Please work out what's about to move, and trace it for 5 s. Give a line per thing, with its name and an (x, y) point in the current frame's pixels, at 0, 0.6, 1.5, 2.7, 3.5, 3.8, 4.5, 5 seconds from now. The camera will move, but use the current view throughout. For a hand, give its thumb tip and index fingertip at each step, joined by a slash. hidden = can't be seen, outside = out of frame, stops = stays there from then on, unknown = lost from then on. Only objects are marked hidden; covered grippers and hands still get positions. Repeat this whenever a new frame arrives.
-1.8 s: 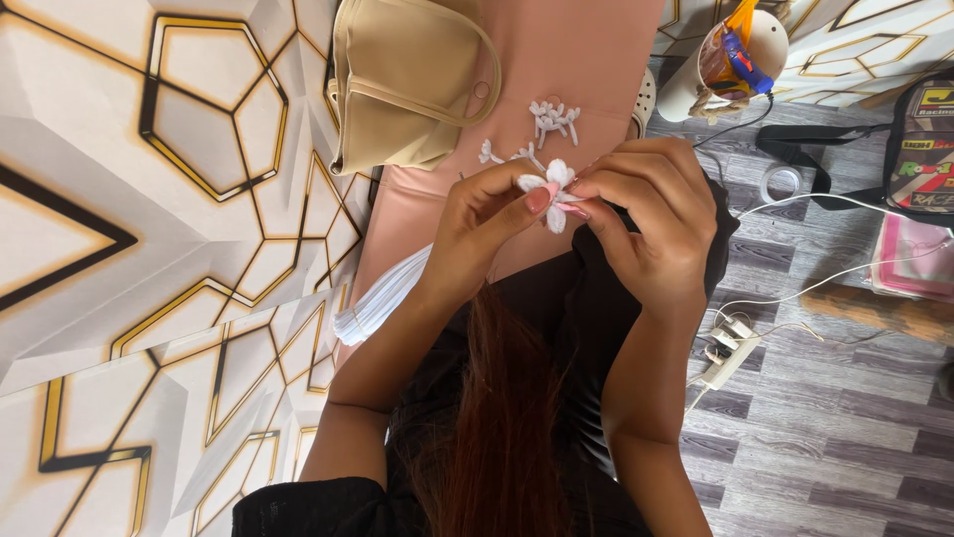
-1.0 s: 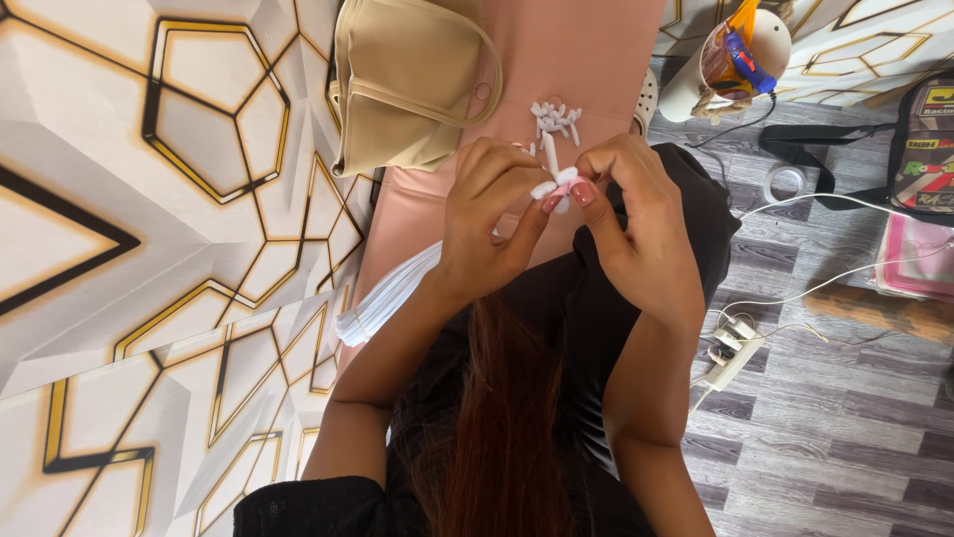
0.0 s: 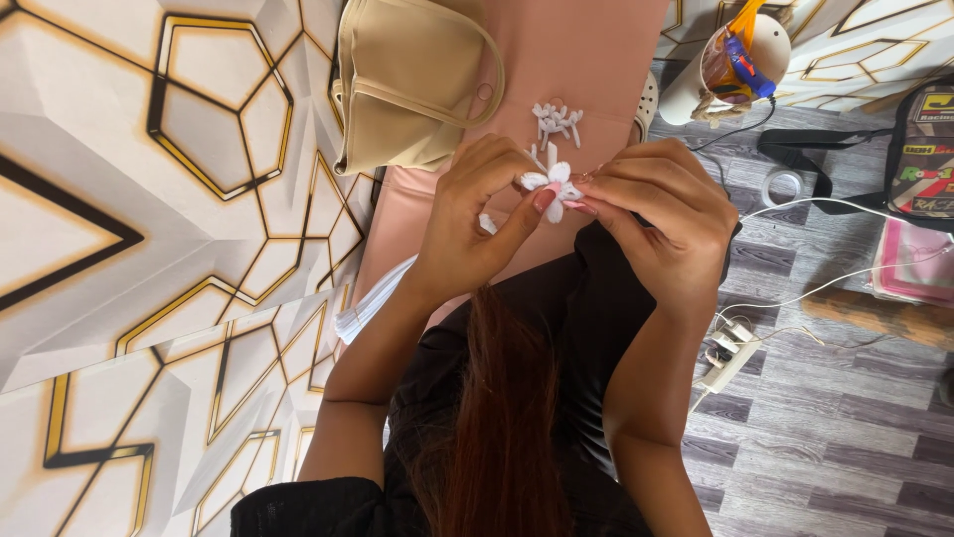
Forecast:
white pipe-cleaner flower: (555, 188) (551, 194) (547, 173) (556, 185) (565, 257) (566, 268) (578, 277) (572, 250)
left hand: (557, 186)/(548, 201) (555, 192)/(546, 212) (547, 175)/(542, 198) (544, 172)/(545, 190) (571, 274)/(550, 273) (571, 279)/(552, 281) (563, 294)/(561, 280) (563, 265)/(554, 261)
right hand: (577, 184)/(581, 184) (576, 189)/(578, 194) (616, 166)/(604, 162) (569, 157)/(576, 167) (574, 279)/(573, 268) (579, 291)/(582, 285) (588, 307)/(597, 290) (556, 288)/(579, 267)

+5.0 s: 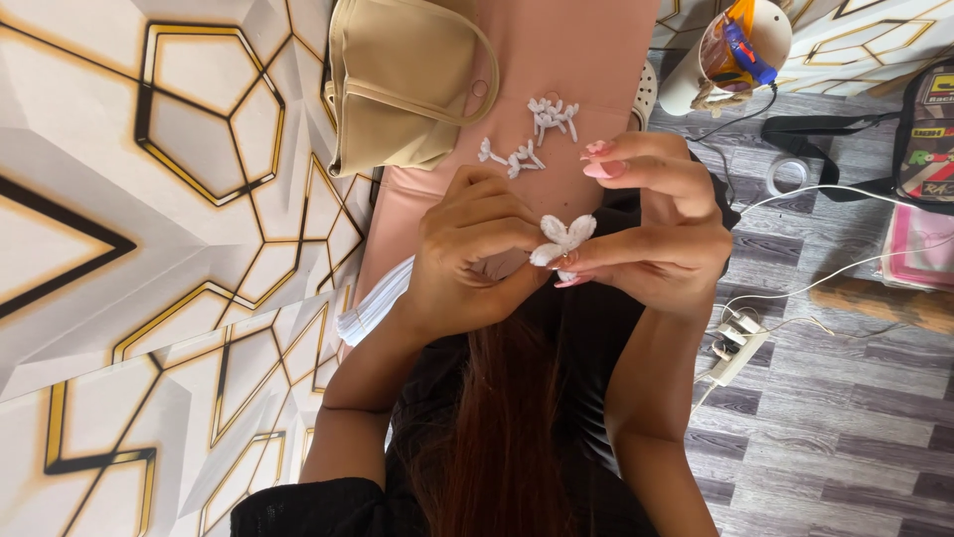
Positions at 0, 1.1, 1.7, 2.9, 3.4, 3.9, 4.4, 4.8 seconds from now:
white pipe-cleaner flower: (563, 245) (569, 247) (574, 255) (570, 234) (558, 219) (554, 214) (559, 232) (565, 235)
left hand: (555, 260)/(544, 256) (551, 265)/(553, 243) (557, 274)/(555, 258) (552, 255)/(549, 243) (546, 241)/(540, 227) (552, 245)/(540, 219) (553, 244)/(550, 232) (561, 248)/(559, 236)
right hand: (548, 284)/(570, 262) (567, 276)/(592, 256) (596, 278)/(595, 255) (555, 278)/(576, 249) (641, 271)/(650, 225) (537, 238)/(556, 231) (568, 279)/(597, 238) (549, 274)/(572, 260)

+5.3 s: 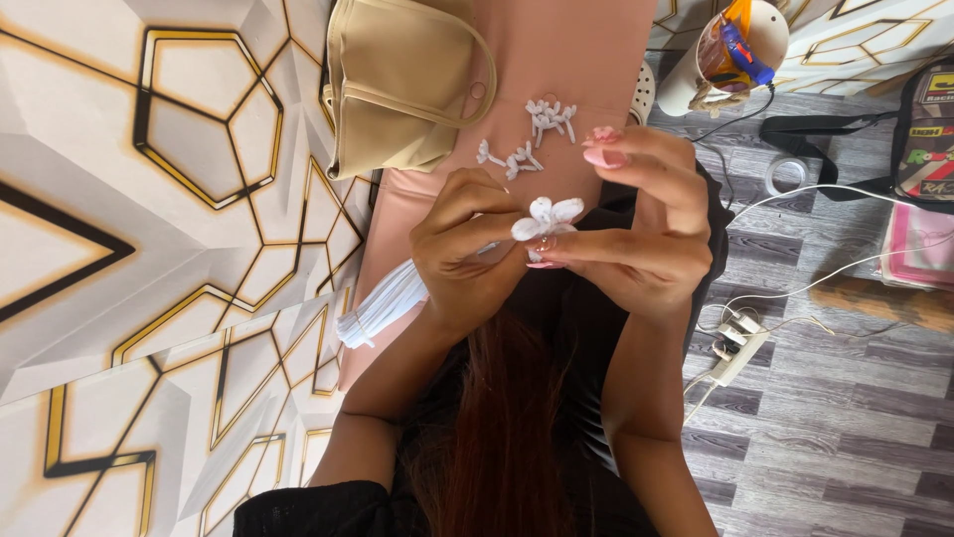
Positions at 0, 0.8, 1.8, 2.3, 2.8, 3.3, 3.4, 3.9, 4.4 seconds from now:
white pipe-cleaner flower: (547, 225) (541, 243) (542, 227) (548, 200) (552, 196) (532, 186) (532, 191) (521, 205) (556, 208)
left hand: (542, 240)/(540, 225) (546, 247)/(533, 234) (534, 198)/(528, 215) (543, 192)/(533, 202) (540, 181)/(540, 209) (535, 205)/(518, 205) (533, 214)/(517, 211) (527, 212)/(504, 220) (546, 214)/(535, 205)
right hand: (526, 253)/(546, 241) (547, 271)/(558, 251) (556, 223)/(572, 224) (592, 168)/(581, 195) (569, 164)/(578, 198) (525, 225)/(540, 204) (526, 225)/(539, 207) (604, 200)/(596, 177) (540, 211)/(526, 179)

